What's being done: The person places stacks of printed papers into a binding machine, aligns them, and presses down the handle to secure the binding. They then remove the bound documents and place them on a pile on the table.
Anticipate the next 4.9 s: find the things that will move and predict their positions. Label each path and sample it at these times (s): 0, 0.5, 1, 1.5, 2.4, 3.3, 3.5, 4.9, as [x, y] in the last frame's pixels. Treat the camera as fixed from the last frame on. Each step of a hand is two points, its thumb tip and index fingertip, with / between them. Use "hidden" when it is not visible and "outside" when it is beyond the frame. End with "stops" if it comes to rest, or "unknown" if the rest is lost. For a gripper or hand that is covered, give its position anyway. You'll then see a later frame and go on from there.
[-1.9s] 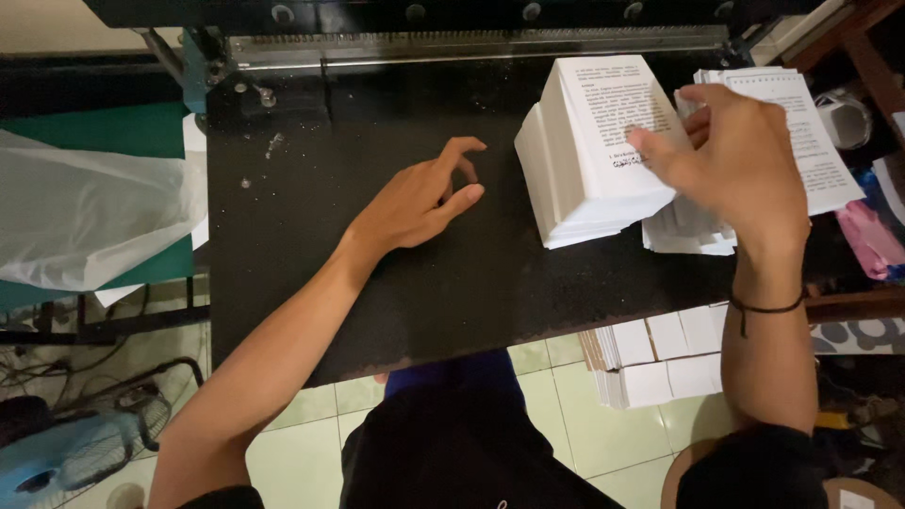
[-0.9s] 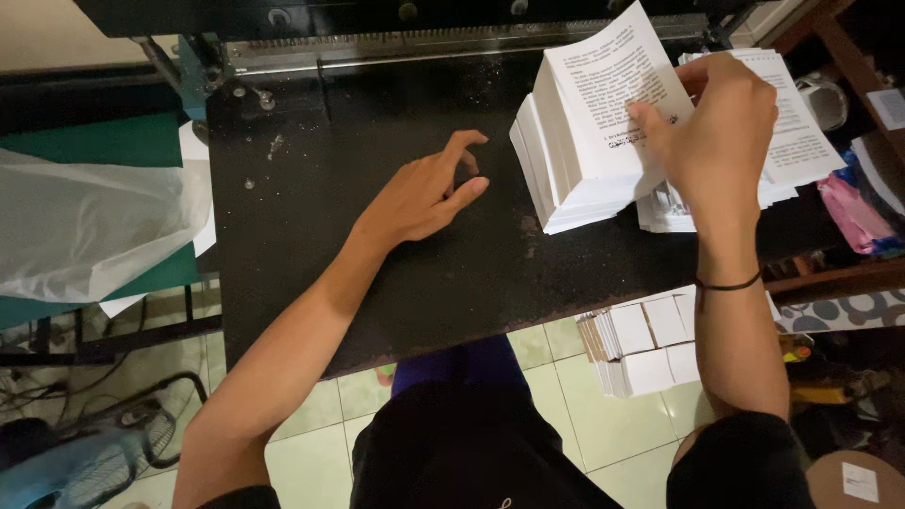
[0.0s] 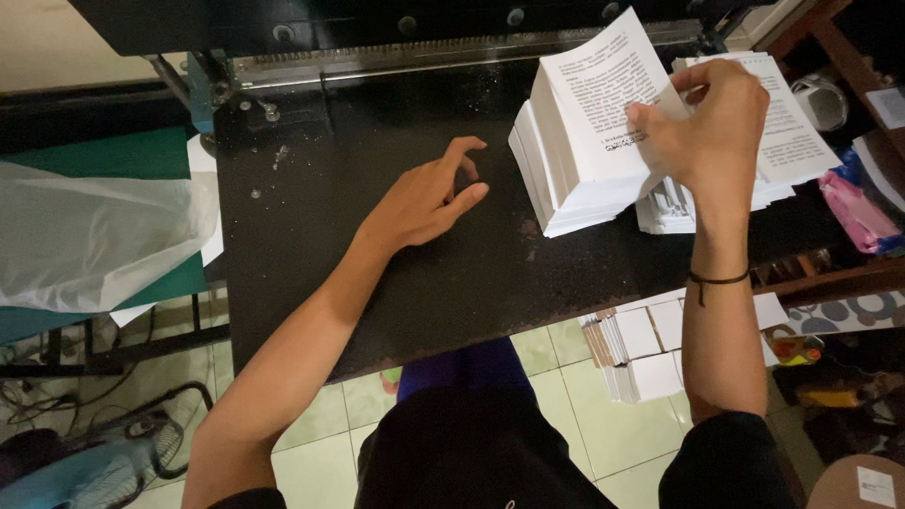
batch of printed white pages: [608, 99] [540, 123] [402, 118] [411, 120] [385, 121] [366, 97] [365, 96] [372, 104]
left hand: [485, 188]/[482, 149] [455, 157]/[472, 109] [404, 121]/[378, 101] [418, 139]/[385, 109] [370, 135]/[328, 101] [363, 134]/[362, 140] [364, 136]/[363, 137] [364, 122]/[351, 108]
right hand: [630, 113]/[671, 90] [579, 143]/[571, 109] [402, 138]/[416, 101] [415, 143]/[420, 121] [404, 145]/[415, 112] [386, 109]/[399, 89] [392, 122]/[401, 93] [397, 128]/[406, 104]

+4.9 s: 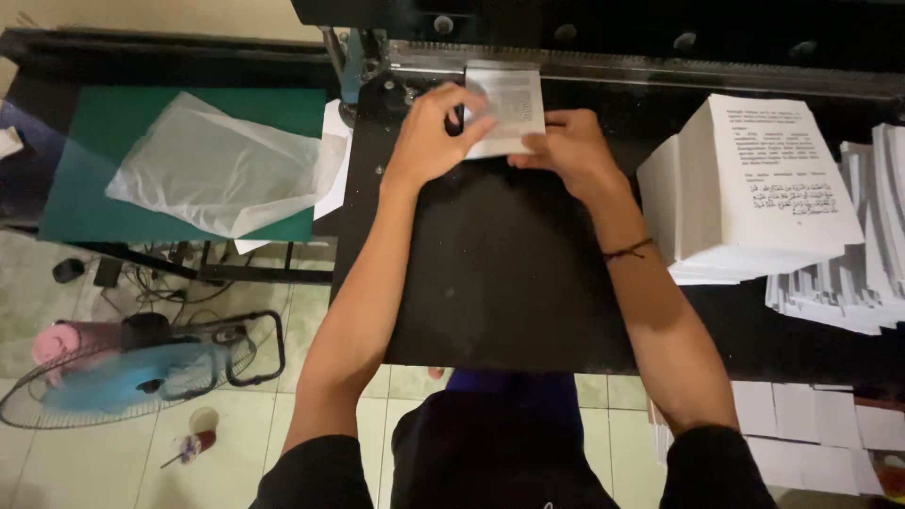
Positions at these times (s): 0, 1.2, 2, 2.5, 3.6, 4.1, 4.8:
batch of printed white pages: [505, 109] [547, 129] [581, 115] outside outside stops
left hand: [494, 126]/[485, 110] [527, 121]/[530, 85] [535, 117]/[533, 98] [592, 183]/[597, 166] [603, 186]/[604, 167] [597, 192]/[602, 176] [595, 193]/[599, 174]
right hand: [521, 136]/[535, 112] [553, 117]/[570, 80] [559, 129]/[577, 73] outside [872, 210]/[886, 166] [765, 244]/[770, 206] [781, 226]/[772, 200]

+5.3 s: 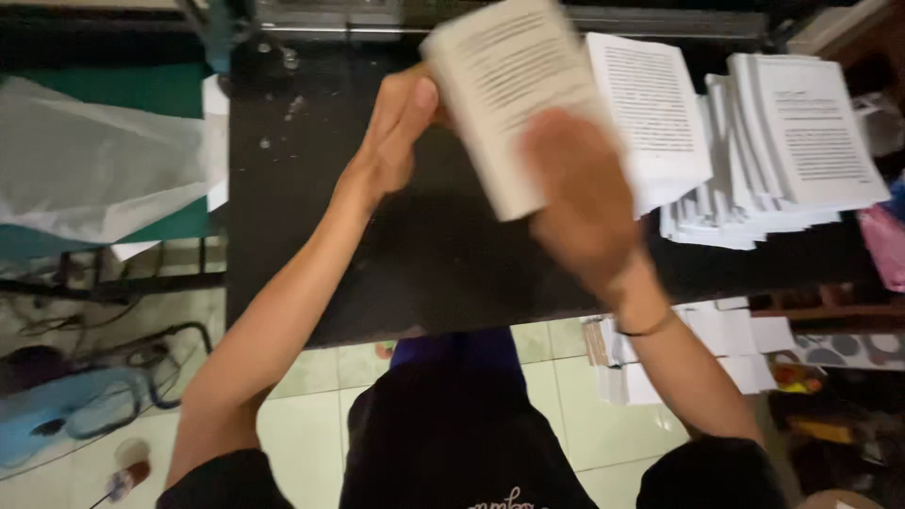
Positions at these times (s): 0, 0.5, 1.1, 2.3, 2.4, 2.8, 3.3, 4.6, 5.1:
batch of printed white pages: [516, 102] [438, 75] [434, 86] [433, 84] [434, 84] [424, 73] [421, 74] [394, 49] [392, 52]
left hand: [435, 93]/[475, 94] [429, 79]/[406, 48] [420, 75]/[409, 40] [394, 80]/[370, 52] [403, 85]/[376, 62] [401, 71]/[381, 53] [409, 92]/[403, 58] [387, 93]/[387, 90] [369, 101]/[379, 89]
right hand: [562, 179]/[533, 135] [445, 87]/[461, 46] [431, 102]/[438, 68] [450, 75]/[490, 50] [443, 85]/[470, 58] [452, 91]/[460, 64] [418, 108]/[426, 82] [411, 69]/[435, 49] [417, 87]/[428, 47]

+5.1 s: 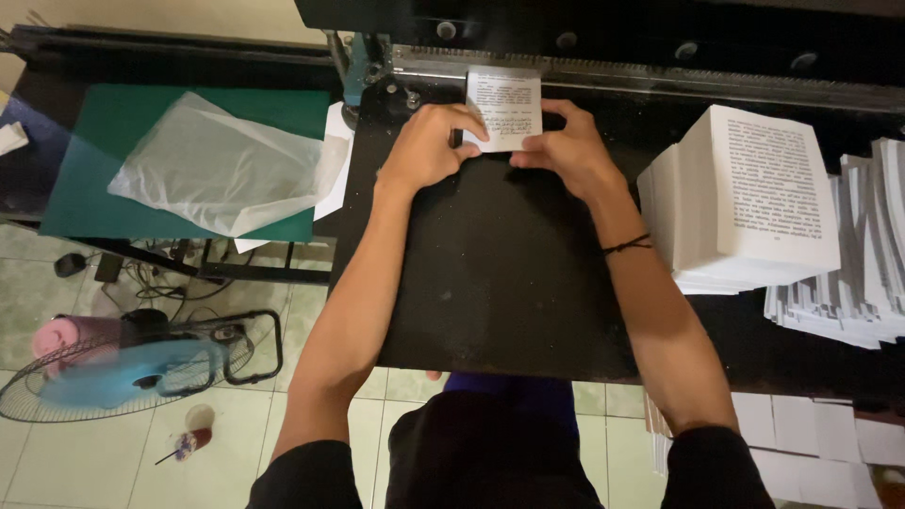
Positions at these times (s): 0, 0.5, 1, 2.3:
batch of printed white pages: [505, 107] [503, 108] [504, 108] [557, 147]
left hand: [479, 152]/[491, 142] [483, 152]/[489, 145] [483, 152]/[488, 144] [550, 138]/[559, 118]
right hand: [524, 141]/[539, 104] [522, 142]/[532, 105] [522, 143]/[535, 105] [548, 190]/[586, 115]

